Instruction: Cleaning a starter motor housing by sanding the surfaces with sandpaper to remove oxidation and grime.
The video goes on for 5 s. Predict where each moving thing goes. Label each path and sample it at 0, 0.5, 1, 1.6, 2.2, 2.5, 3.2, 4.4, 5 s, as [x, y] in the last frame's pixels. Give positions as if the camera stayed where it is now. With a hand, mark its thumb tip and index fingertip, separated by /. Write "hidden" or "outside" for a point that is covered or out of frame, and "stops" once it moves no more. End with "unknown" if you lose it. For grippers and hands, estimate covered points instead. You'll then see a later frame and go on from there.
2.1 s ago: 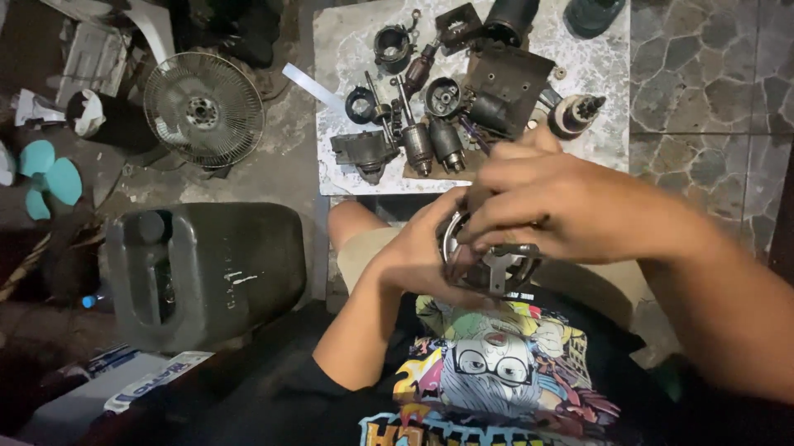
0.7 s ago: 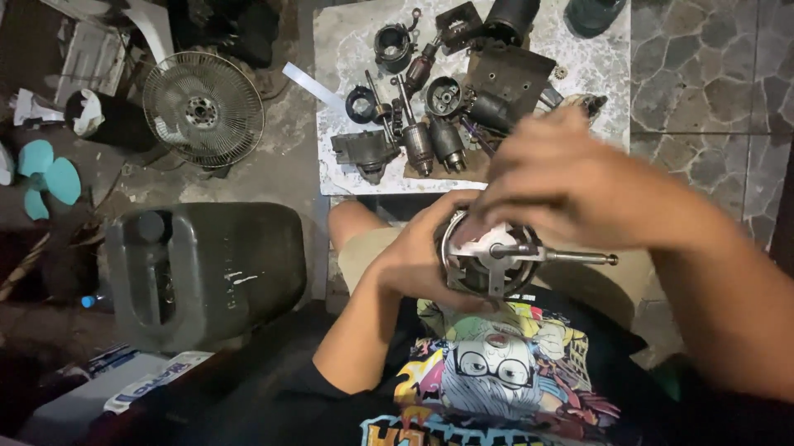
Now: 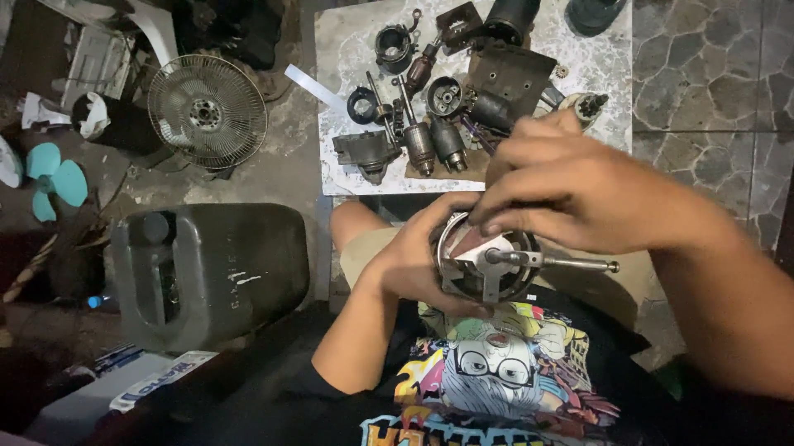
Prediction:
metal motor housing with shaft: [486, 256] [488, 259] [487, 255] [449, 200] [445, 201] [443, 199] [434, 196] [440, 191] [406, 181]
folded reddish-brown sandpaper: [471, 239] [464, 250] [462, 244] [474, 187] [503, 202] [512, 196] [469, 205] [433, 206] [553, 185]
left hand: [475, 310]/[484, 201] [476, 310]/[484, 199] [475, 310]/[486, 198] [485, 235]/[423, 157] [486, 231]/[419, 165] [485, 229]/[412, 164] [474, 212]/[399, 164] [474, 216]/[402, 158] [442, 212]/[372, 159]
right hand: [494, 235]/[487, 228] [478, 260]/[479, 254] [477, 248]/[468, 243] [493, 204]/[497, 189] [508, 187]/[519, 177] [519, 184]/[528, 173] [476, 208]/[491, 211] [457, 236]/[449, 209] [562, 194]/[579, 168]

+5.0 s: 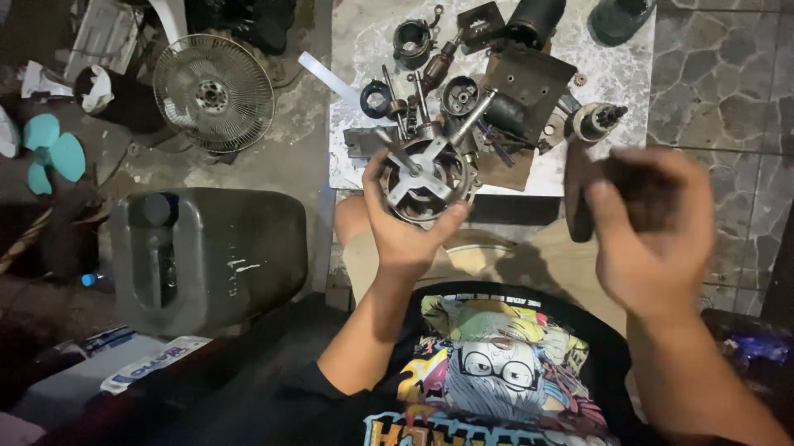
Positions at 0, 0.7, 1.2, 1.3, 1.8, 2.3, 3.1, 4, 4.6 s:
metal motor housing with shaft: [426, 177] [444, 188] [508, 228] [517, 222] [519, 219] [505, 224] [471, 206] [463, 218] [462, 224]
folded reddish-brown sandpaper: [578, 192] hidden hidden hidden hidden hidden hidden [542, 172] [497, 217]
left hand: [460, 211]/[392, 153] [390, 186]/[428, 165] [542, 273]/[481, 181] [547, 275]/[493, 181] [520, 242]/[498, 188] [487, 241]/[466, 200] [493, 234]/[440, 164] [480, 268]/[437, 180] [489, 263]/[431, 178]
right hand: [586, 201]/[607, 176] [491, 223]/[491, 179] [546, 194]/[510, 160] [542, 193]/[508, 163] [533, 183]/[502, 169] [528, 179]/[501, 175] [517, 181]/[501, 178] [570, 234]/[526, 160] [506, 236]/[515, 211]

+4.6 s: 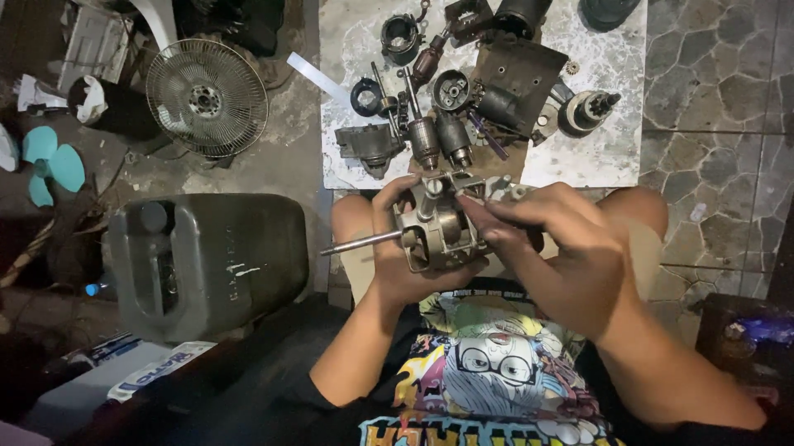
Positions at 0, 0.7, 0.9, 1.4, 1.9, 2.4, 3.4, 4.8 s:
metal motor housing with shaft: [447, 223] [445, 219] [446, 220] [452, 244] [445, 236] [450, 231] [460, 233] [465, 238]
folded reddish-brown sandpaper: [479, 216] [487, 206] [499, 201] [512, 221] [485, 221] [484, 217] [515, 191] [505, 216]
left hand: [475, 262]/[412, 179] [478, 259]/[405, 179] [473, 265]/[405, 180] [457, 303]/[431, 195] [445, 299]/[435, 184] [452, 288]/[453, 179] [458, 293]/[455, 179] [446, 292]/[470, 181]
right hand: [489, 234]/[496, 209] [493, 225]/[496, 213] [516, 215]/[520, 203] [525, 229]/[524, 207] [498, 274]/[488, 258] [503, 261]/[486, 240] [531, 222]/[523, 205] [526, 222]/[512, 204]

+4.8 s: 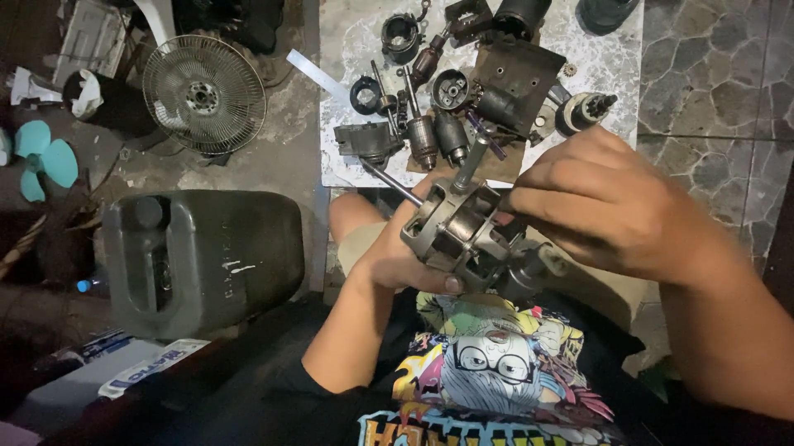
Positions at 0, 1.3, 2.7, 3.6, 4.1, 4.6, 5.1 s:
metal motor housing with shaft: [469, 235] [466, 240] [500, 167] [477, 151] [483, 158] [479, 178] [480, 180]
folded reddish-brown sandpaper: [509, 213] [507, 211] hidden [549, 122] [477, 171] [494, 178] [477, 179]
left hand: [449, 289]/[474, 178] [444, 295]/[461, 177] [457, 188]/[459, 149] [419, 167]/[471, 125] [440, 161]/[450, 111] [442, 169]/[476, 142] [444, 173]/[473, 124]
right hand: [530, 220]/[517, 201] [535, 213]/[515, 207] [577, 138]/[573, 123] [565, 141]/[564, 109] [507, 178]/[494, 161] [527, 175]/[503, 160] [498, 184]/[486, 169]

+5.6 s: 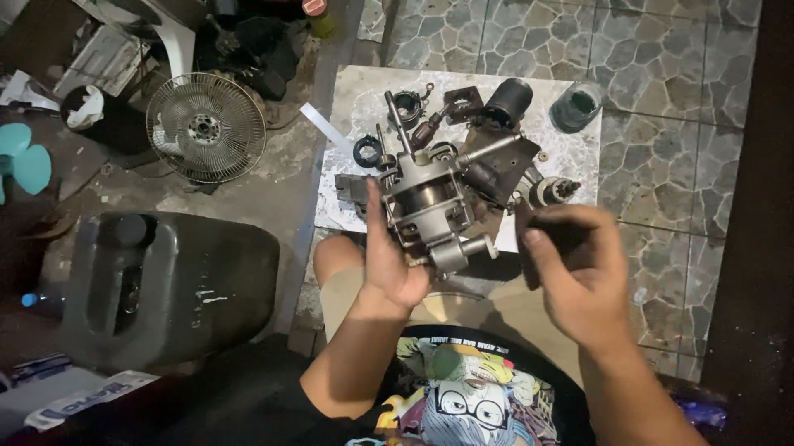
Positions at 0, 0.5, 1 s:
folded reddish-brown sandpaper: [527, 242] [501, 264] [490, 233]
left hand: [363, 182]/[441, 172] [363, 184]/[411, 178] [363, 187]/[428, 173]
right hand: [531, 237]/[544, 220] [489, 250]/[501, 229] [515, 254]/[507, 233]

